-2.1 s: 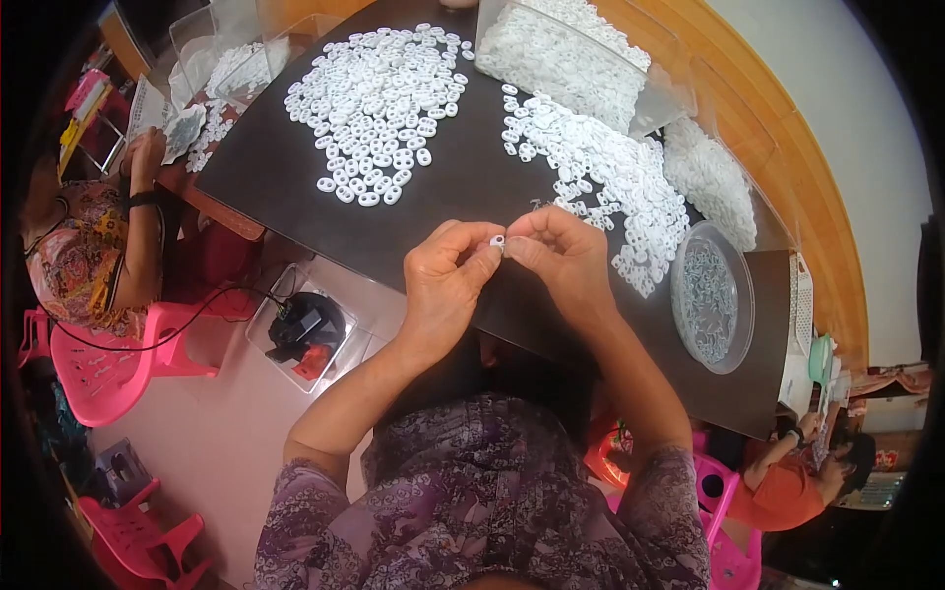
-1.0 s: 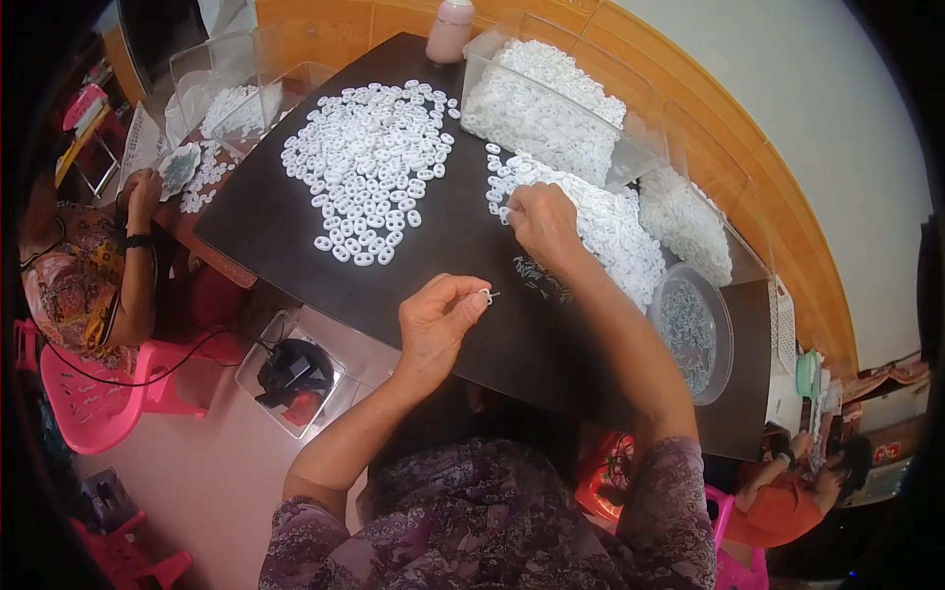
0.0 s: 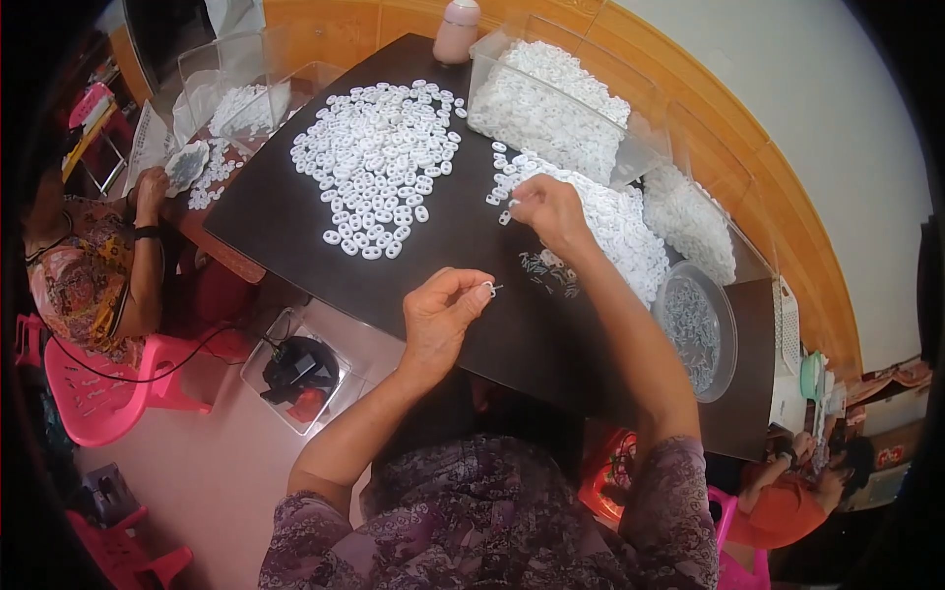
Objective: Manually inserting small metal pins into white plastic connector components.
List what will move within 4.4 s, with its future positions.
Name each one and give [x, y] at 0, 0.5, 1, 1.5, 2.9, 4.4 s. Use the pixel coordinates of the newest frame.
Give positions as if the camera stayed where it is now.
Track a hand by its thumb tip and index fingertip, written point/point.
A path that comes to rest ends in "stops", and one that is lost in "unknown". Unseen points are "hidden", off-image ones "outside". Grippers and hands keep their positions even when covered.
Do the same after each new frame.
white oval connector shell: [514, 204] [521, 260] [514, 287] [504, 287] [498, 296] [491, 302]
right hand: [515, 209]/[520, 199] [525, 243]/[516, 257] [522, 284]/[512, 275] [513, 288]/[502, 276] [504, 311]/[501, 285] [487, 316]/[498, 285]

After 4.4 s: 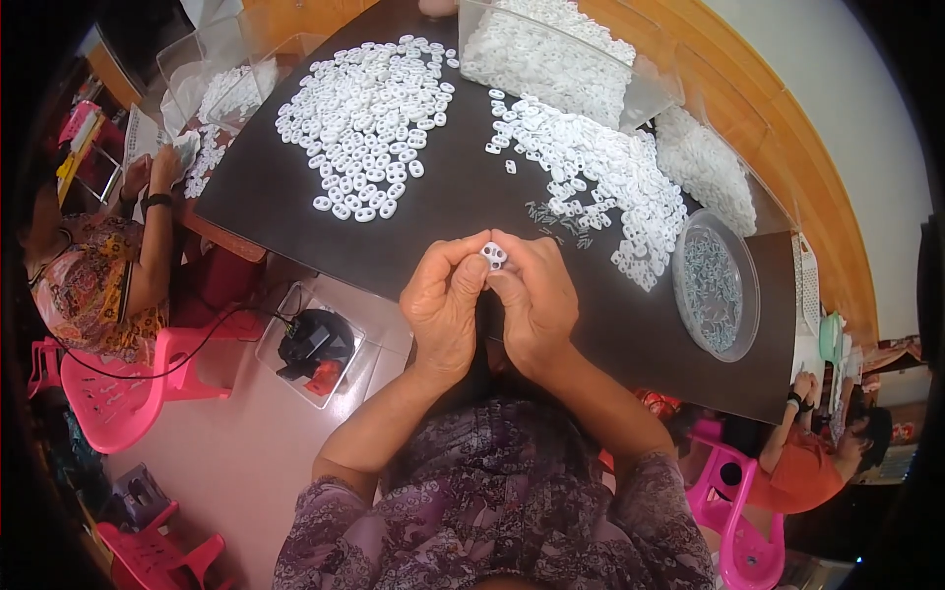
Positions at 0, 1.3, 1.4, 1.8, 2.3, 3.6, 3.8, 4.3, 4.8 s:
white oval connector shell: [496, 257] [643, 155] [700, 122] hidden hidden hidden hidden hidden hidden
small white plastic connector insert: [511, 167] [511, 167] [511, 167] hidden hidden hidden hidden hidden [498, 230]
left hand: [480, 258]/[484, 242] [482, 195]/[491, 184] [487, 176]/[501, 168] [499, 165]/[502, 167] [493, 174]/[497, 172] [532, 222]/[527, 218] [526, 212]/[519, 212] [510, 211]/[505, 207] [496, 227]/[495, 224]
right hand: [493, 273]/[502, 238] [642, 170]/[644, 156] [702, 134]/[703, 119] [737, 123]/[740, 118] [578, 228]/[579, 220] [546, 231]/[544, 231] [546, 227]/[546, 213] [559, 229]/[557, 216] [533, 249]/[531, 233]

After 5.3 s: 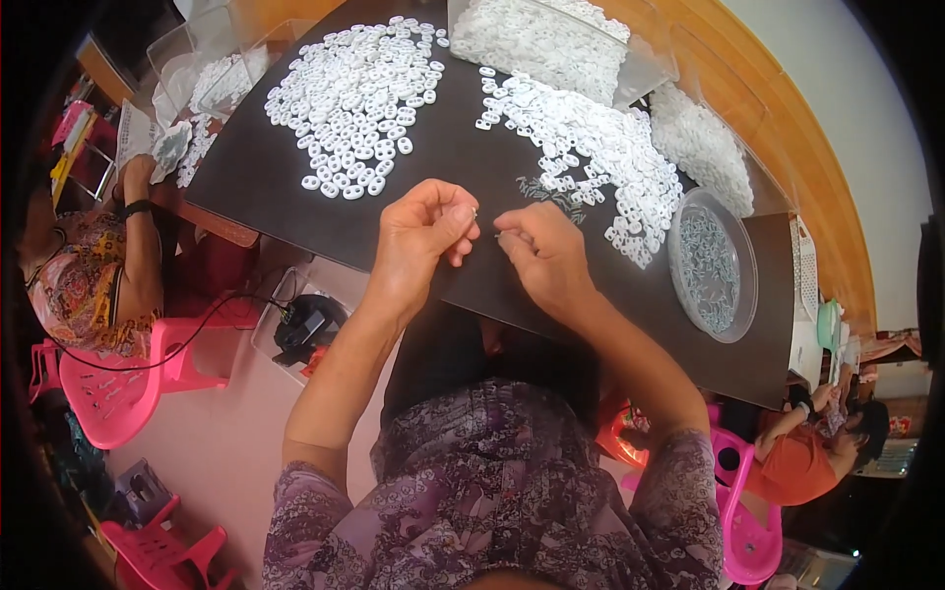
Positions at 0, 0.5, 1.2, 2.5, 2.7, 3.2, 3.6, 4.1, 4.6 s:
small white plastic connector insert: [474, 211] [478, 232] [474, 242] [469, 236] [464, 229] [458, 205] [460, 208] [461, 207] [473, 227]
thin metal pin: hidden [500, 221] [490, 240] hidden hidden [471, 202] [475, 206] [476, 204] [484, 223]
white oval connector shell: hidden hidden hidden hidden hidden hidden [492, 139] [498, 189] [497, 215]
left hand: [472, 206]/[473, 209] [482, 233]/[483, 232] [479, 242]/[482, 245] [473, 238]/[472, 239] [469, 232]/[473, 234] [457, 204]/[462, 204] [461, 206]/[465, 207] [461, 208]/[467, 200] [476, 227]/[478, 218]
right hand: [508, 235]/[505, 221] [514, 239]/[514, 218] [504, 244]/[501, 221] [494, 236]/[491, 231] [488, 230]/[483, 224] [514, 115]/[508, 111] [501, 135]/[501, 131] [508, 186]/[500, 173] [507, 214]/[498, 202]

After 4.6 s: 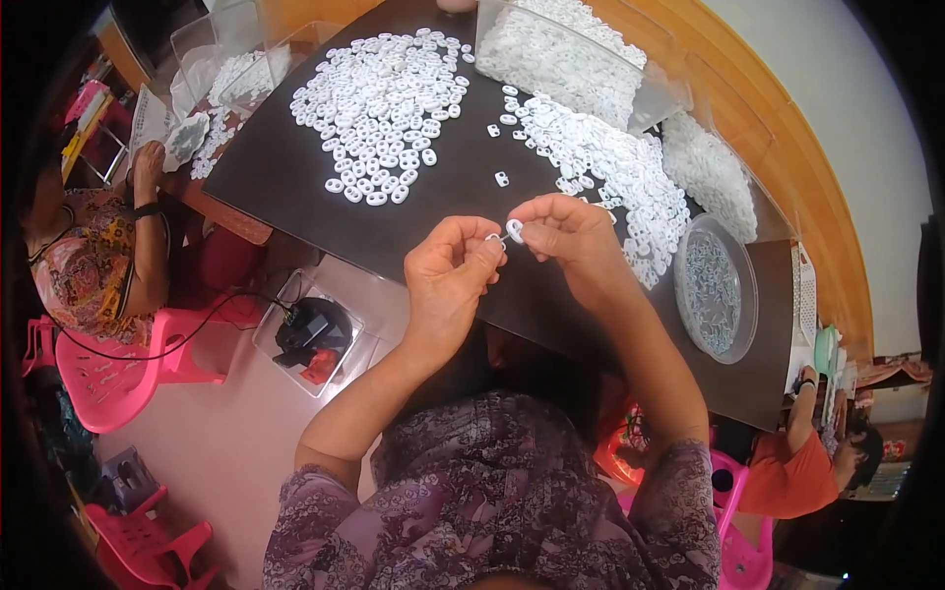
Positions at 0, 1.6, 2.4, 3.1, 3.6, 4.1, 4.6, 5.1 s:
small white plastic connector insert: [495, 240] [500, 236] [500, 249] [496, 256] [503, 249] [495, 264] stops
white oval connector shell: [515, 230] [506, 242] [505, 252] [502, 259] [507, 253] [501, 267] stops
left hand: [496, 240]/[498, 232] [498, 243]/[503, 221] [491, 253]/[497, 232] [485, 254]/[492, 244] [488, 244]/[491, 243] [479, 264]/[487, 252] [467, 252]/[480, 257] [480, 267]/[487, 243]
right hand: [525, 230]/[516, 218] [512, 259]/[511, 232] [510, 265]/[512, 235] [501, 265]/[508, 242] [506, 257]/[516, 238] [489, 272]/[509, 249] stops

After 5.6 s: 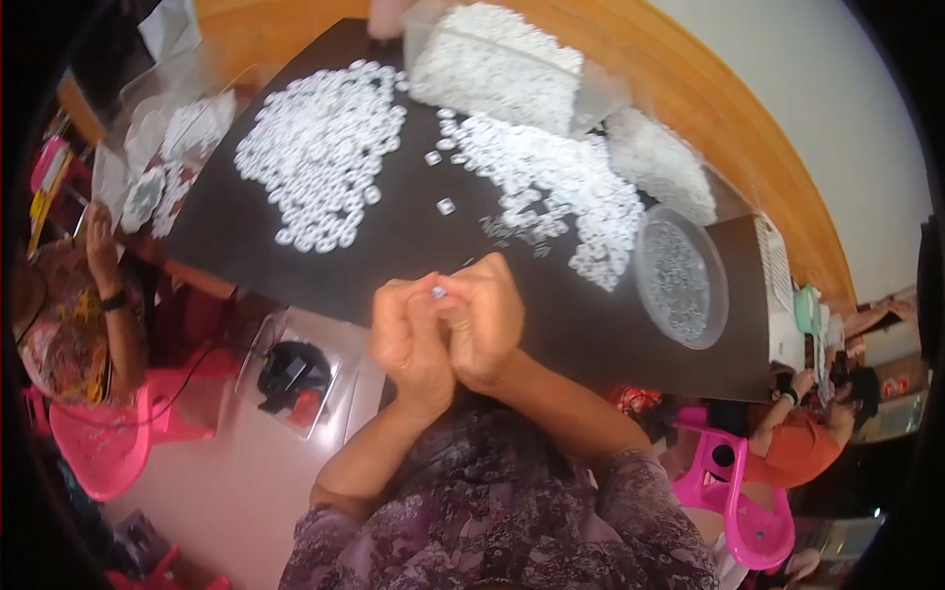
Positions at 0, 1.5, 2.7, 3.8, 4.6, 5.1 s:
white oval connector shell: [439, 292] [526, 253] [648, 172] hidden hidden hidden
small white plastic connector insert: [446, 206] [446, 206] [446, 206] [424, 250] [458, 286] [452, 292]
thin metal pin: [468, 261] [468, 261] [468, 261] hidden [469, 284] [464, 276]
left hand: [421, 295]/[430, 287] [530, 274]/[527, 236] [424, 243]/[426, 224] [423, 247]/[425, 252] [455, 283]/[462, 284] [452, 290]/[454, 291]
right hand: [438, 298]/[445, 281] [543, 253]/[537, 238] [660, 172]/[656, 164] [479, 266]/[474, 259] [478, 290]/[479, 272] [465, 296]/[466, 278]

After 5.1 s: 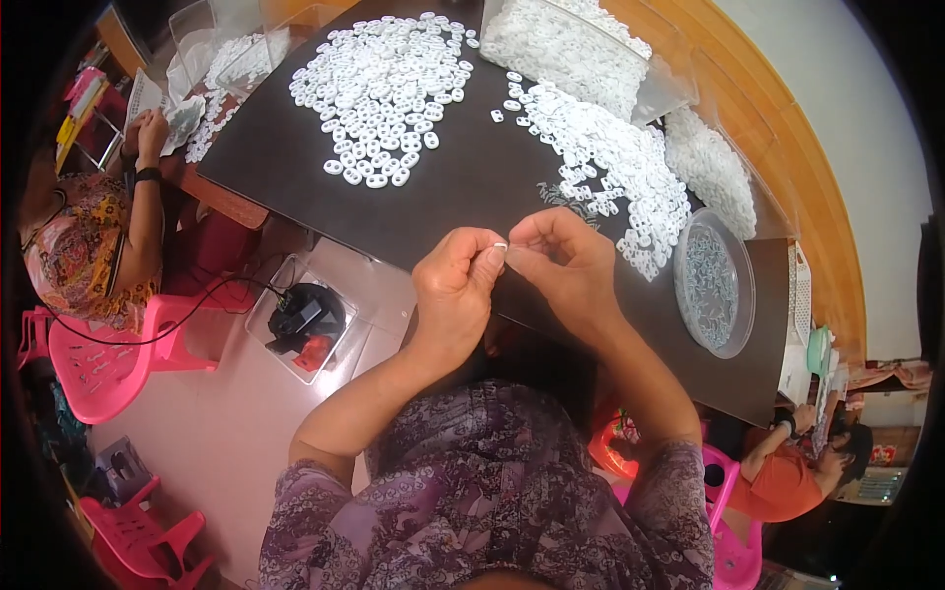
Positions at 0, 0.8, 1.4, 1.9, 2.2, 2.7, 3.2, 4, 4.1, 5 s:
small white plastic connector insert: [501, 248] [496, 216] [496, 210] [502, 213] [499, 223] [497, 225] [488, 227] [487, 234] [488, 235] [495, 224]
thin metal pin: [515, 234] [508, 218] [507, 211] [514, 211] [510, 219] hidden hidden [495, 232] [496, 233] hidden
white oval connector shell: hidden [523, 119] [514, 131] [525, 206] [520, 216] [511, 227] [506, 219] [505, 228] stops
left hand: [501, 247]/[501, 248] [491, 213]/[498, 216] [492, 208]/[497, 209] [499, 216]/[503, 203] [499, 227]/[505, 214] [495, 224]/[499, 214] [487, 228]/[493, 217] [488, 237]/[491, 227] [490, 237]/[493, 228] [497, 234]/[498, 205]
right hand: [512, 255]/[516, 237] [531, 136]/[529, 130] [521, 131]/[522, 127] [534, 201]/[524, 198] [530, 213]/[519, 204] [522, 217]/[510, 210] [520, 219]/[511, 218] [514, 225]/[506, 226] [513, 224]/[506, 222] [516, 239]/[504, 219]

